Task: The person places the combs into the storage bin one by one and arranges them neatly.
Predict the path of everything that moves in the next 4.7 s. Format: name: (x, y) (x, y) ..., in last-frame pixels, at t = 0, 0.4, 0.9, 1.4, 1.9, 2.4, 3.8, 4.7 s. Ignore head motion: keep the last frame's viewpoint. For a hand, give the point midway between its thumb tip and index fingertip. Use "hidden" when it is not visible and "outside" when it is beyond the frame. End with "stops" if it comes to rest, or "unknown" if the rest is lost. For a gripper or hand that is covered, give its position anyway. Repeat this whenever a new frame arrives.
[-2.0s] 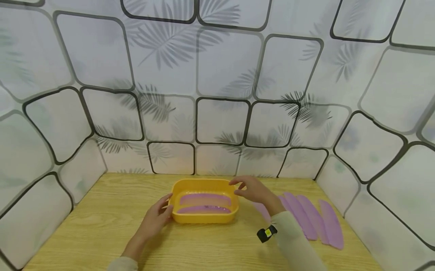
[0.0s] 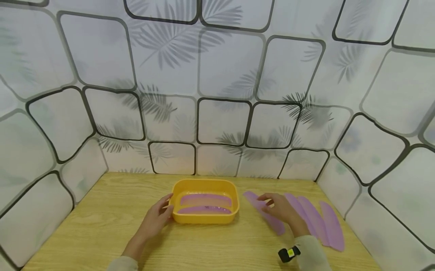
right hand: (259, 204) (261, 204) (263, 205) (264, 207) (264, 209) (264, 211) (267, 209) (267, 208)

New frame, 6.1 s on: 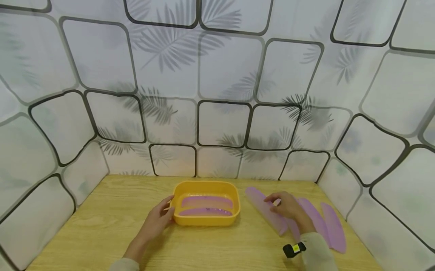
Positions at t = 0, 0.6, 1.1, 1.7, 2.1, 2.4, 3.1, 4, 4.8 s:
purple plastic comb: (266, 210) (264, 202) (260, 198) (255, 194) (250, 193) (247, 194) (238, 192) (229, 194) (221, 195)
right hand: (267, 205) (265, 197) (262, 193) (256, 188) (252, 187) (249, 189) (240, 188) (230, 190) (223, 191)

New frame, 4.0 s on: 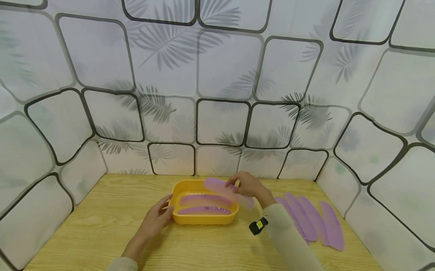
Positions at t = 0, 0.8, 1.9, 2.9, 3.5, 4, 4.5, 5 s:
purple plastic comb: (228, 193) (220, 194) (213, 196) (209, 203) (206, 205) (205, 208) stops
right hand: (229, 189) (222, 190) (214, 191) (210, 198) (209, 201) (208, 203) (209, 203) (214, 201)

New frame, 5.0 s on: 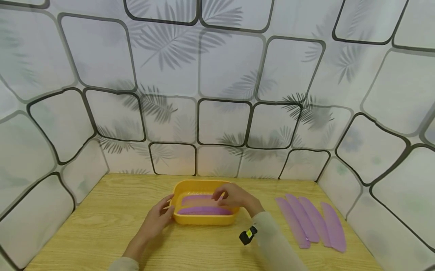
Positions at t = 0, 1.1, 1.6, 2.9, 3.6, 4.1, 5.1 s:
right hand: (215, 202) (243, 201) (262, 205) (301, 205) (322, 211) (328, 216) (328, 220)

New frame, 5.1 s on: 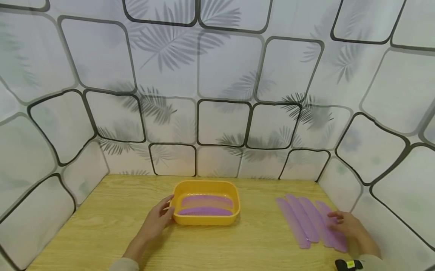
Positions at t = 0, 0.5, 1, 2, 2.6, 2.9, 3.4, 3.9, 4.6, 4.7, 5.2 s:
purple plastic comb: (332, 226) (331, 227) (332, 227) (328, 226) (316, 220) (309, 216) (296, 209) (285, 202) (274, 198) (271, 197) (263, 193)
right hand: (328, 220) (326, 220) (329, 219) (323, 216) (314, 212) (307, 209) (292, 200) (282, 193) (272, 190) (270, 189) (262, 187)

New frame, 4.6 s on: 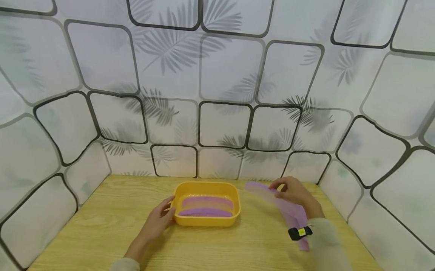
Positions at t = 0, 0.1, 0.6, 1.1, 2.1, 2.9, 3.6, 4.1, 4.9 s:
purple plastic comb: (274, 198) (272, 197) (263, 194) (256, 195) (243, 196) (235, 195) (226, 196) (222, 195) (215, 194)
right hand: (272, 191) (271, 190) (262, 188) (255, 189) (244, 190) (235, 189) (226, 189) (223, 188) (215, 188)

